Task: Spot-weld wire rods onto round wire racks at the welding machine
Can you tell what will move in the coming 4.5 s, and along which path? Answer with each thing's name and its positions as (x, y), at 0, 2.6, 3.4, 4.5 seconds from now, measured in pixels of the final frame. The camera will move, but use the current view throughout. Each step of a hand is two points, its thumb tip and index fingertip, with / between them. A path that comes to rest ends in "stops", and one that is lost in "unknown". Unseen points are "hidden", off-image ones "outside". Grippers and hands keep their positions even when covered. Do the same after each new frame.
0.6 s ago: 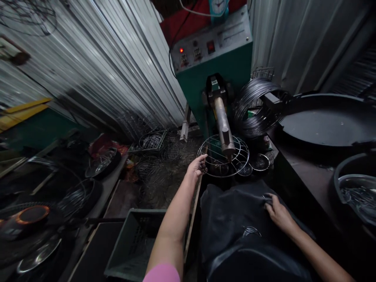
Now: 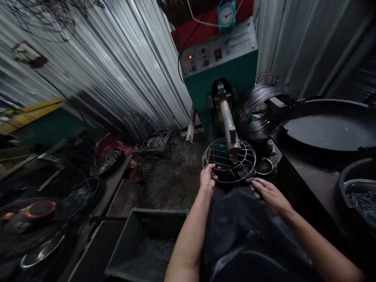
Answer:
round wire rack: (229, 161) (231, 156) (222, 153) (224, 154)
right hand: (251, 180)/(248, 182) (256, 170)/(253, 169) (235, 167)/(235, 167) (234, 166)/(235, 167)

